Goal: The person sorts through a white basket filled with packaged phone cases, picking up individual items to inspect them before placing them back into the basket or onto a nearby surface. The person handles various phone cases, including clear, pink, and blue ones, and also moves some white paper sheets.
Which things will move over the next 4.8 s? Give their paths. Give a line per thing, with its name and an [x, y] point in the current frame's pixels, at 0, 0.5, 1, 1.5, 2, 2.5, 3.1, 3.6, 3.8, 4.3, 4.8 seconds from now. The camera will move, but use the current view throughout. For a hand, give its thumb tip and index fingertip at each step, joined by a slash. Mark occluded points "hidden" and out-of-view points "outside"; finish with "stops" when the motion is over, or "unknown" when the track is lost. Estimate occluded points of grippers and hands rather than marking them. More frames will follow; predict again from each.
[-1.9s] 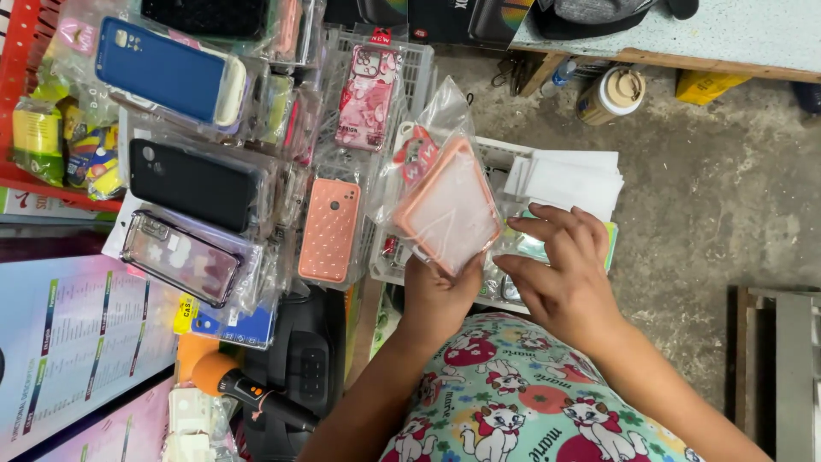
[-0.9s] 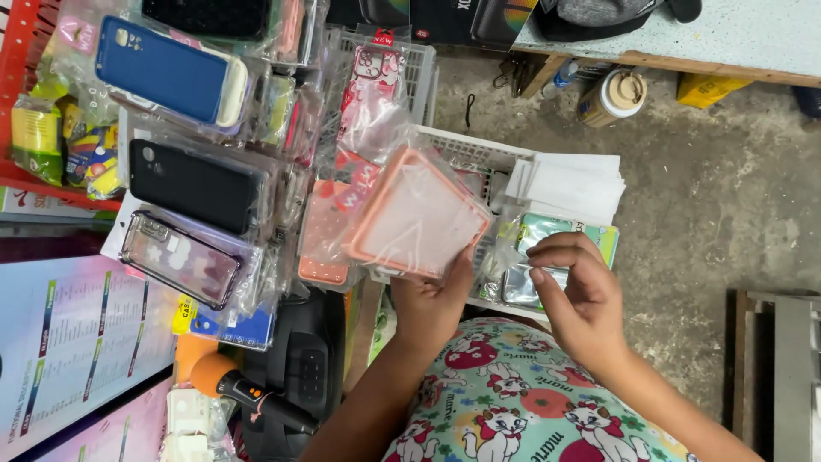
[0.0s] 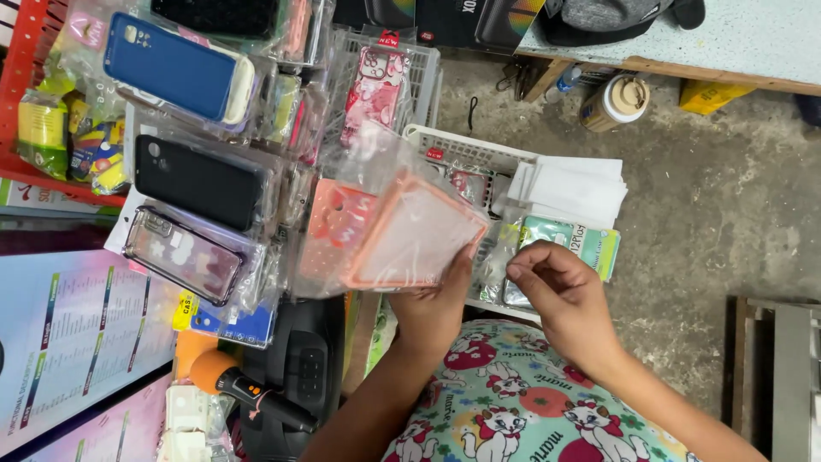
pink-edged patterned phone case in bag labeled Note 11: [413, 235] [393, 270] [414, 211] [425, 213] [464, 234] [472, 232] [482, 228] [459, 226] [440, 220] [437, 232] [447, 229]
left hand: [466, 254]/[456, 237] [458, 257]/[442, 231] [478, 262]/[475, 246] [472, 267]/[459, 228] [468, 285]/[483, 244] [474, 295]/[481, 244] [475, 279]/[480, 253] [465, 275]/[462, 247] [452, 269]/[446, 246] [437, 279]/[428, 249] [434, 284]/[442, 271]
right hand: [516, 274]/[515, 272] [526, 278]/[522, 282] [535, 293]/[534, 262] [513, 312]/[502, 299] [497, 274]/[491, 265] [489, 274]/[489, 264] [474, 271]/[493, 212] [495, 230]/[482, 218] [485, 250]/[487, 218] [471, 251]/[458, 241] [468, 245]/[470, 237]

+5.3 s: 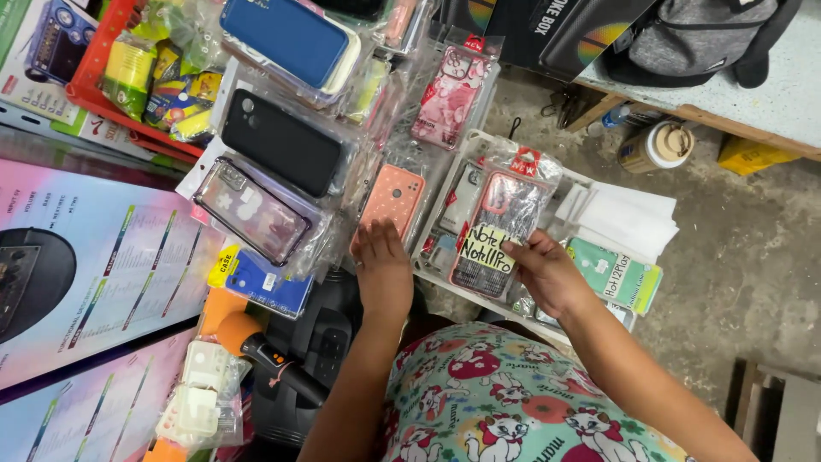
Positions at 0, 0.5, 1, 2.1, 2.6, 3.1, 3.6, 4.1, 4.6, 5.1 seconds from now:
pink-edged patterned phone case in bag labeled Note 11: [498, 234] [478, 238] [423, 213] [384, 218] stops
salmon pink quilted phone case: [390, 210] [393, 215] [377, 242] [481, 239] [493, 303] [463, 313] [456, 313] [458, 316] [469, 305] [490, 295]
clear plastic sleeve with yellow 10A label: [395, 198] [395, 205] [373, 225] [495, 225] [491, 288] [458, 300] [450, 301] [452, 305] [463, 293] [484, 282]
left hand: [396, 256]/[384, 222] [397, 253]/[386, 235] [352, 293]/[364, 274] [475, 305]/[471, 277] [442, 283]/[471, 269] [449, 302]/[452, 290] [440, 307]/[443, 291] [435, 307]/[442, 293] [438, 296]/[452, 281] [460, 282]/[477, 272]
right hand: [508, 245]/[504, 234] [485, 248]/[483, 244] [418, 240]/[414, 238] [474, 273]/[473, 249] [499, 305]/[485, 303] [555, 286]/[563, 267] [595, 288]/[610, 252] [629, 245]/[645, 207] [641, 237]/[647, 218] [654, 234]/[662, 226]

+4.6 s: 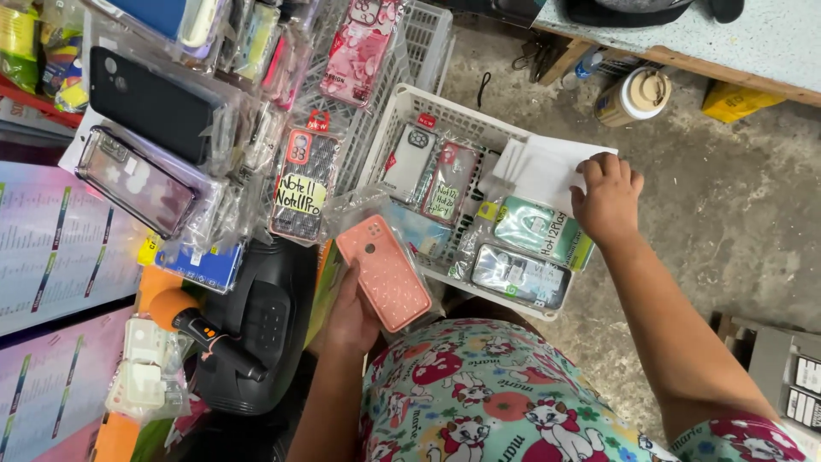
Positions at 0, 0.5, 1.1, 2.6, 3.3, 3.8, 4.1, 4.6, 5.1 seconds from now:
salmon pink quilted phone case: [384, 272] [405, 260] [415, 245] [415, 191] [465, 222] [460, 224] [467, 216] [440, 217] [426, 194]
clear plastic sleeve with yellow 10A label: [378, 261] [399, 247] [407, 229] [379, 202] [359, 152] [392, 141] [425, 145] [410, 165] [420, 182]
plain white paper sheet: [564, 171] [559, 171] [419, 246] [417, 193] [465, 224] [460, 226] [468, 218] [441, 218] [426, 196]
left hand: [352, 264]/[373, 249] [373, 248]/[399, 238] [378, 235]/[415, 225] [379, 218]/[399, 211] [356, 155]/[360, 139] [413, 174]/[440, 166] [459, 218]/[474, 193] [406, 169]/[431, 158] [428, 199]/[449, 190]
right hand: [576, 193]/[581, 172] [580, 188]/[587, 179] [440, 248]/[446, 242] [417, 244]/[439, 185] [463, 274]/[492, 215] [460, 283]/[490, 218] [465, 272]/[498, 212] [440, 283]/[455, 228] [444, 265]/[472, 227]

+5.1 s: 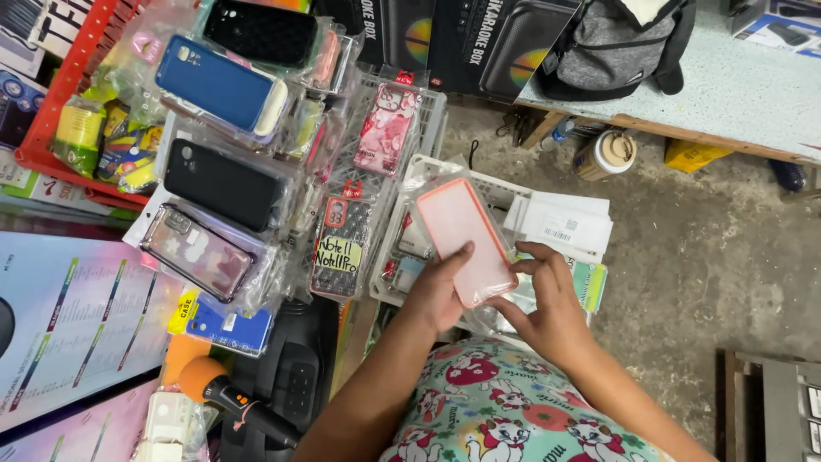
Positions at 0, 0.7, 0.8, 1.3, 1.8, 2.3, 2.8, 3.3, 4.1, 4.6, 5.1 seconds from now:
salmon pink quilted phone case: [466, 241] [440, 229] [445, 230] [469, 247] [474, 257] [501, 246] [513, 238] [500, 244] [493, 255] [507, 293] [553, 294]
clear plastic sleeve with yellow 10A label: [459, 231] [433, 222] [438, 222] [464, 238] [471, 245] [502, 236] [515, 230] [499, 236] [492, 246] [499, 288] [544, 292]
plain white paper sheet: [466, 243] [440, 231] [445, 231] [469, 247] [474, 257] [501, 246] [513, 238] [500, 244] [493, 255] [507, 293] [553, 294]
left hand: [467, 246]/[481, 236] [455, 266]/[456, 227] [461, 274]/[462, 229] [478, 292]/[488, 262] [494, 318]/[498, 281] [478, 290]/[480, 269] [491, 290]/[476, 285] [471, 281]/[461, 266] [489, 303]/[484, 279] [458, 272]/[457, 265] [506, 294]/[500, 285]
right hand: [492, 303]/[516, 267] [504, 312]/[494, 286] [499, 312]/[493, 295] [499, 295]/[504, 286] [489, 299]/[500, 254] [504, 282]/[513, 254] [513, 272]/[521, 246] [505, 280]/[510, 248] [496, 290]/[504, 259] [535, 311]/[524, 269] [583, 285]/[588, 269]

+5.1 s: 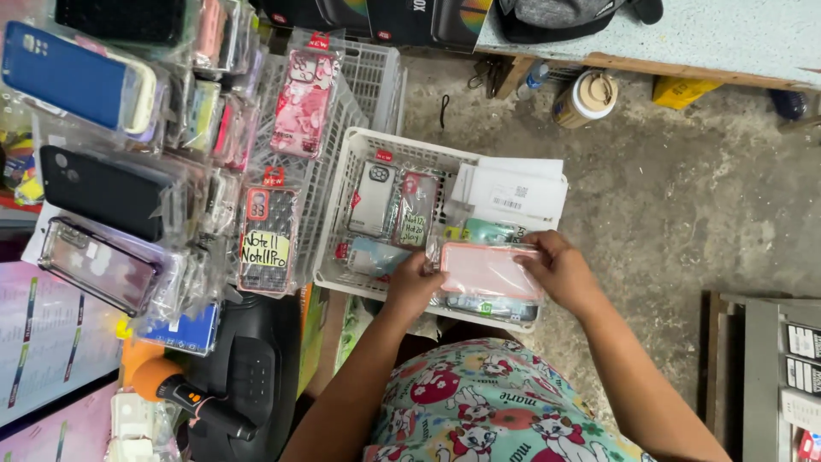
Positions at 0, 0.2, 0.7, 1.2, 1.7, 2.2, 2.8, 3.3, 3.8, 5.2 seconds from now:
salmon pink quilted phone case: [491, 272] [493, 284] [489, 288] [496, 294] [506, 293] [485, 300] stops
clear plastic sleeve with yellow 10A label: [482, 271] [486, 283] [481, 288] [488, 293] [498, 292] [478, 298] stops
plain white paper sheet: [491, 272] [493, 284] [489, 288] [496, 294] [506, 293] [491, 292] stops
white paper sheet with barcode and QR code: [517, 194] [517, 194] [517, 194] [517, 194] [517, 194] [517, 194] [517, 194] [511, 189] [485, 164] [121, 188]
left hand: [446, 275]/[442, 265] [449, 286]/[447, 274] [439, 292]/[438, 278] [452, 296]/[448, 284] [457, 293]/[449, 279] [442, 286]/[430, 273] [424, 289]/[419, 277] [416, 280]/[412, 269] [354, 273]/[348, 258] [83, 278]/[117, 250]
right hand: [521, 261]/[528, 244] [537, 268]/[537, 251] [551, 289]/[542, 268] [531, 301]/[536, 290] [535, 304]/[559, 287] [565, 278]/[583, 262] [537, 218]/[543, 177] [549, 203]/[540, 192] [518, 196]/[517, 185] [101, 205]/[86, 183]

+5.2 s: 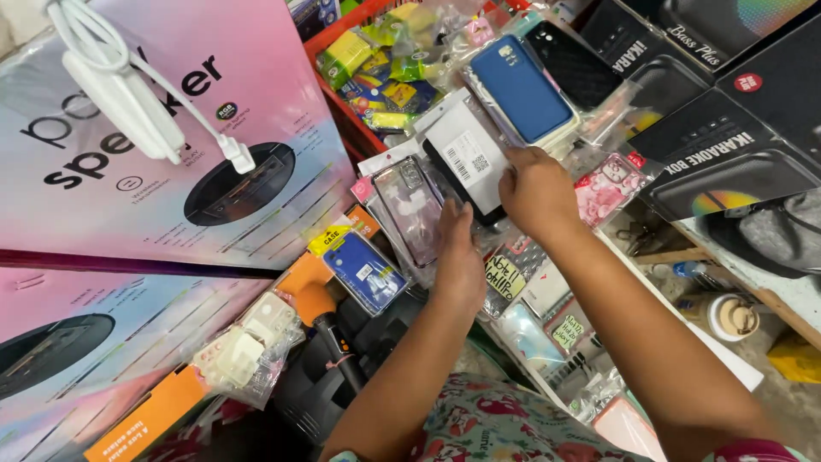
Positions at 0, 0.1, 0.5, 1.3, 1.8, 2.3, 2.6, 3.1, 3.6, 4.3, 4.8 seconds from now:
white paper sheet with barcode and QR code: [468, 157] [466, 156] [465, 168] [485, 184] [521, 250] [580, 306] [624, 330] [707, 377] [714, 401] [666, 409] [670, 388]
plain black phone case: [459, 172] [459, 172] [462, 176] [486, 196] [526, 257] [580, 305] [628, 331] [715, 380] [724, 404] [674, 413] [676, 390]
clear plastic sleeve: hidden hidden hidden [476, 178] [517, 230] [587, 276] [646, 315] [665, 343] [646, 328] [674, 309] [689, 353]
left hand: [465, 209]/[453, 197] [469, 207]/[460, 192] [469, 210]/[466, 196] [465, 211]/[475, 207] [487, 226]/[522, 214] [578, 264]/[596, 259] [641, 310]/[652, 297] [690, 372]/[706, 328] [668, 333]/[653, 285] [677, 339]/[687, 308] [692, 399]/[697, 365]
right hand: [508, 173]/[509, 154] [502, 179]/[513, 153] [489, 196]/[507, 170] [520, 204]/[524, 180] [564, 278]/[569, 240] [607, 341]/[644, 290] [629, 382]/[688, 327] [701, 448]/[776, 388] outside/[802, 431] outside/[738, 430] [672, 451]/[747, 413]

